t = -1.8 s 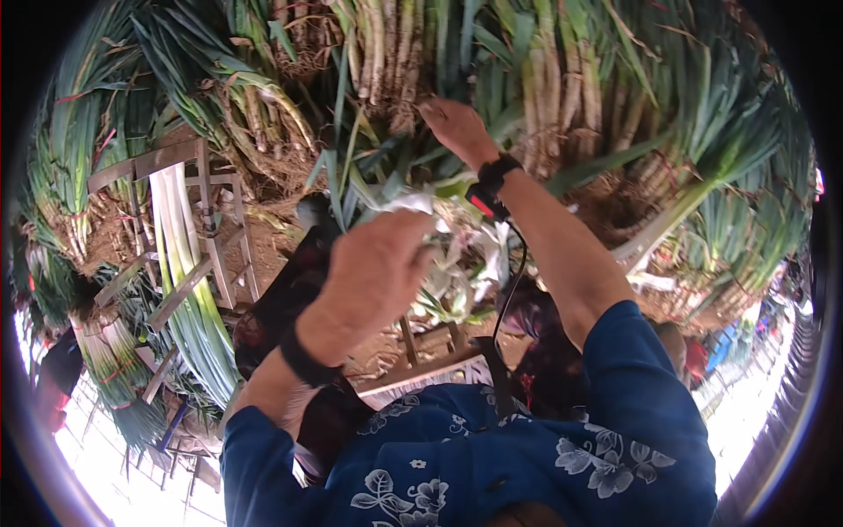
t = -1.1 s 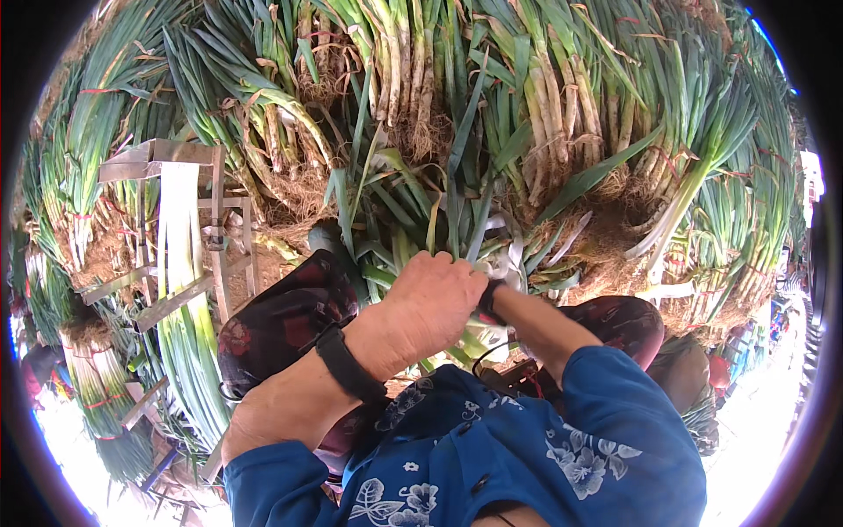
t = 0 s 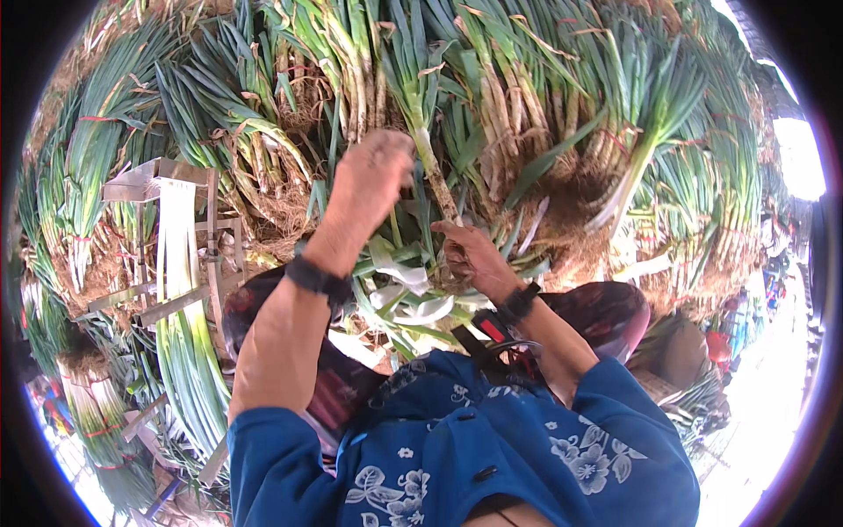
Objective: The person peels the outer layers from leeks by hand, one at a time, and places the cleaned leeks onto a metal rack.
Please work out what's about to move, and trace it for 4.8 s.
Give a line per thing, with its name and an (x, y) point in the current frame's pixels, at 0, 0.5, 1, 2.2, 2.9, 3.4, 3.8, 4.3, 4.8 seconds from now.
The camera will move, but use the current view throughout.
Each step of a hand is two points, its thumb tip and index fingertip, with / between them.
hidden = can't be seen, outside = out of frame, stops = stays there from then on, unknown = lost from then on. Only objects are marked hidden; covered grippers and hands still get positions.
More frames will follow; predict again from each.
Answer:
long leek with green leaves: (423, 142) (432, 162) (387, 141) (403, 155) (376, 176) (393, 187) (382, 182) (374, 172) (239, 159)
left hand: (414, 143)/(412, 151) (422, 125)/(428, 134) (374, 138)/(365, 152) (382, 132)/(383, 147) (377, 133)/(375, 122) (395, 153)/(387, 134) (368, 148)/(386, 123) (349, 119)/(371, 95) (164, 125)/(195, 99)
right hand: (448, 228)/(441, 236) (489, 327)/(470, 306) (457, 265)/(425, 270) (482, 305)/(468, 277) (392, 172)/(382, 170) (404, 188)/(390, 186) (398, 192)/(376, 196) (430, 286)/(431, 299) (417, 203)/(394, 201)

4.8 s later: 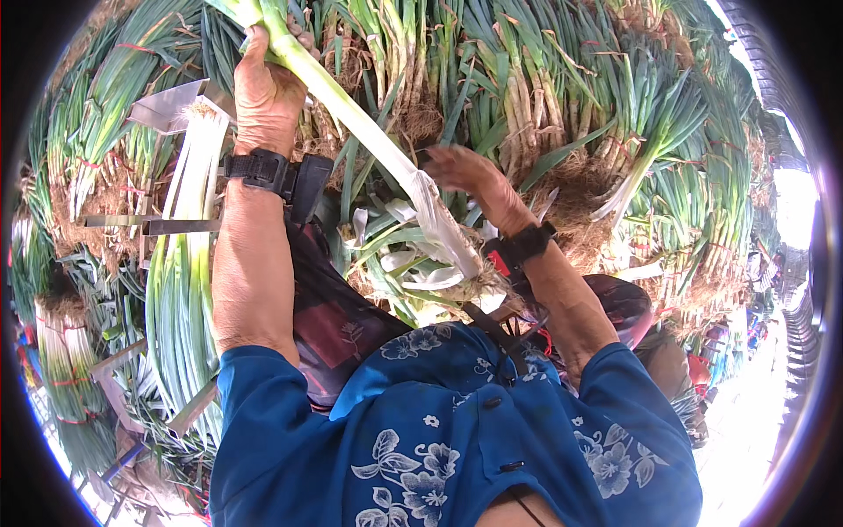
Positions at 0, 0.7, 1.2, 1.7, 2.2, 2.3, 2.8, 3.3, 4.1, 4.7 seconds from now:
long leek with green leaves: (314, 76) (324, 87) (331, 75) (408, 93) (437, 94) (437, 95) (412, 96) (362, 92) (309, 112) (288, 109)
leek leaf with white sheath: hidden (471, 331) (583, 338) hidden hidden hidden hidden hidden hidden hidden
leek leaf with white sheath: hidden hidden hidden hidden hidden hidden (467, 160) (483, 168) (502, 176) hidden
left hand: (256, 24)/(290, 14) (261, 45)/(285, 38) (263, 39)/(283, 40) (383, 55)/(396, 45) (425, 73)/(426, 62) (423, 71)/(429, 61) (477, 171)/(490, 166) (315, 44)/(379, 51) (261, 34)/(279, 48) (202, 51)/(249, 47)
right hand: (462, 153)/(436, 154) (533, 279)/(506, 264) (686, 316)/(680, 295) (453, 198)/(449, 184) (462, 202)/(457, 201) (465, 203)/(451, 207) (486, 235)/(439, 258) (410, 201)/(402, 206) (545, 189)/(531, 183) (508, 203)/(495, 193)

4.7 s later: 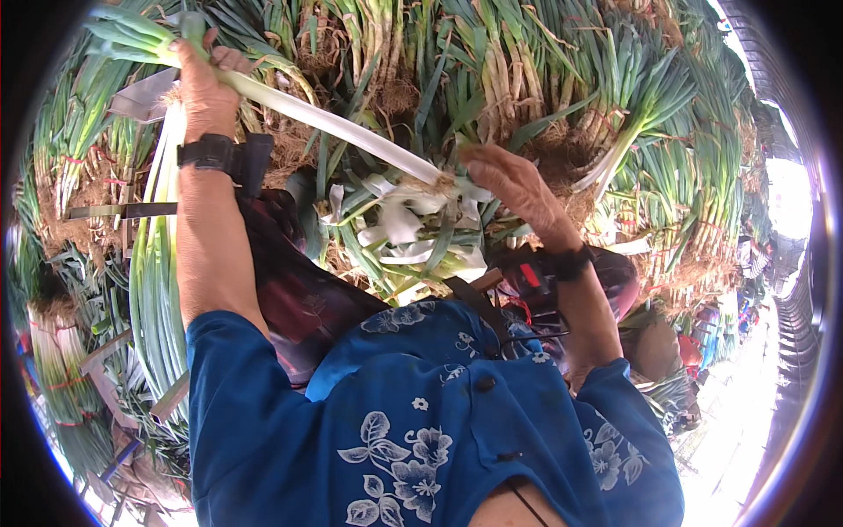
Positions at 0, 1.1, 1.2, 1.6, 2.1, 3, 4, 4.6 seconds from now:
long leek with green leaves: (253, 90) (258, 56) (284, 56) (357, 78) (378, 71) (359, 90) (332, 37) (300, 42)
long green leek leaf: hidden hidden hidden (359, 1) outside outside hidden hidden
left hand: (168, 41)/(214, 33) (200, 20)/(226, 20) (223, 14)/(254, 12) (329, 16)/(381, 25) (363, 14)/(389, 22) (343, 30)/(376, 46) (310, 33)/outside (212, 51)/(253, 25)
right hand: (475, 167)/(463, 159) (684, 243)/(672, 229) (574, 229)/(575, 214) (388, 50)/(382, 50) (391, 36)/(390, 34) (700, 127)/(681, 91) (397, 178)/(397, 183) (358, 216)/(349, 221)

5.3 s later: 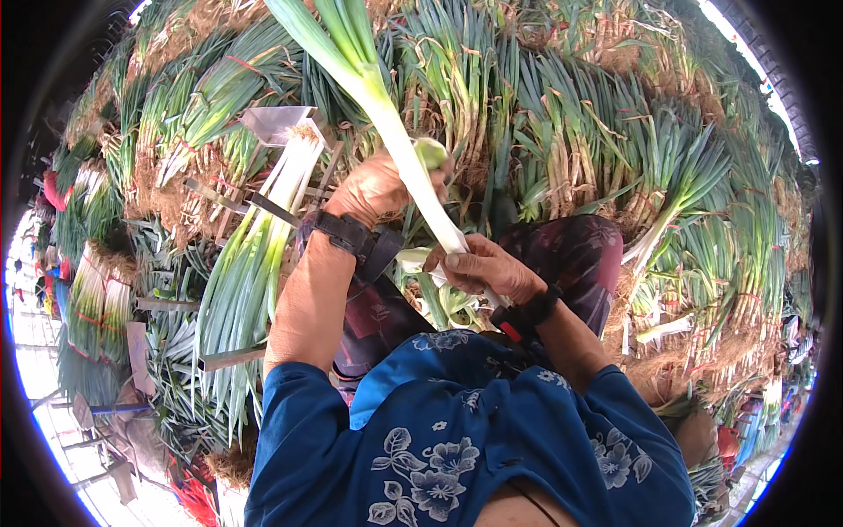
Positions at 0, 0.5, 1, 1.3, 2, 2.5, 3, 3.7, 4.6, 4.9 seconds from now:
long leek with green leaves: (393, 132) (391, 88) (409, 108) (389, 95) (364, 95) (326, 153) (267, 211) (272, 206) (260, 220) (213, 226)
white strip of leek skin: hidden hidden hidden hidden (429, 156) (429, 168) (553, 160) hidden hidden hidden
left hand: (433, 163)/(443, 157) (373, 124)/(396, 126) (385, 99)/(421, 95) (427, 144)/(428, 136) (360, 114)/(400, 62) (308, 151)/(313, 142) (239, 225)/(236, 216) (271, 213)/(265, 211) (265, 243)/(259, 253) (217, 245)/(211, 243)
right hand: (450, 256)/(434, 270) (433, 200)/(426, 215) (439, 205)/(427, 222) (435, 207)/(422, 221) (427, 162)/(412, 171) (426, 148)/(411, 159) (594, 135)/(585, 132) (294, 186)/(284, 170) (301, 121)/(298, 131) (441, 121)/(435, 123)

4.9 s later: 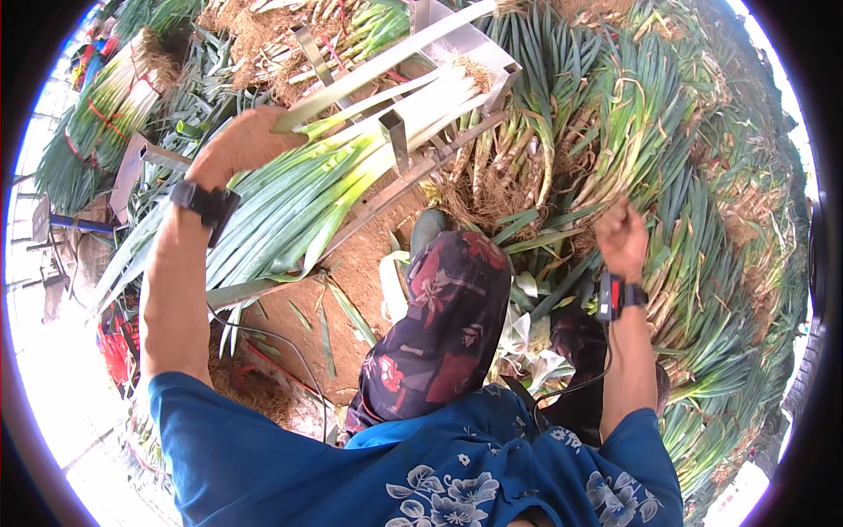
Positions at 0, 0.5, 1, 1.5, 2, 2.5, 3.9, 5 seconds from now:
long leek with green leaves: (310, 108) (338, 84) (353, 95) (325, 102) (311, 106) (314, 116) (338, 106) (343, 117)
left hand: (301, 138)/(291, 127) (325, 95)/(308, 95) (345, 104)/(331, 97) (318, 120)/(318, 110) (315, 117)/(318, 113) (320, 105)/(325, 108) (320, 127)/(316, 120) (329, 131)/(322, 126)
right hand: (629, 204)/(623, 201) (551, 300)/(546, 302) (525, 280)/(527, 268) (407, 93)/(404, 89) (382, 113)/(376, 108) (382, 111)/(375, 106) (376, 113)/(373, 111) (420, 90)/(420, 75)

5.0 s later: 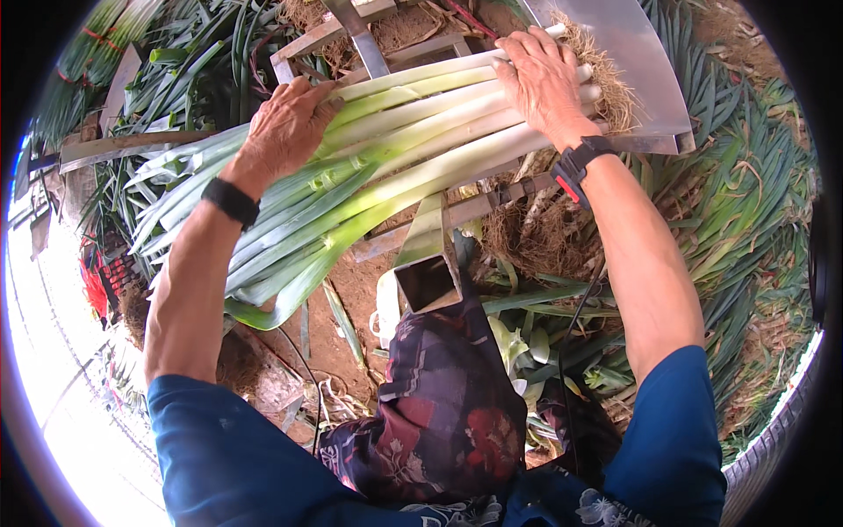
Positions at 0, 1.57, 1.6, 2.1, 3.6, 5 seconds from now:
long leek with green leaves: (356, 91) (457, 81) (457, 81) (457, 81) hidden hidden
curved unpeeled leek: (641, 190) (641, 190) (641, 190) (641, 190) (644, 193) (672, 230)
left hand: (332, 101)/(326, 85) (352, 113)/(343, 75) (357, 109)/(348, 73) (320, 113)/(334, 82) (283, 102)/(296, 75) (672, 402)/(700, 350)
right hand: (500, 65)/(506, 41) (529, 66)/(543, 53) (537, 72)/(550, 59) (482, 366)/(500, 345) (618, 235)/(641, 232) (677, 321)/(672, 306)

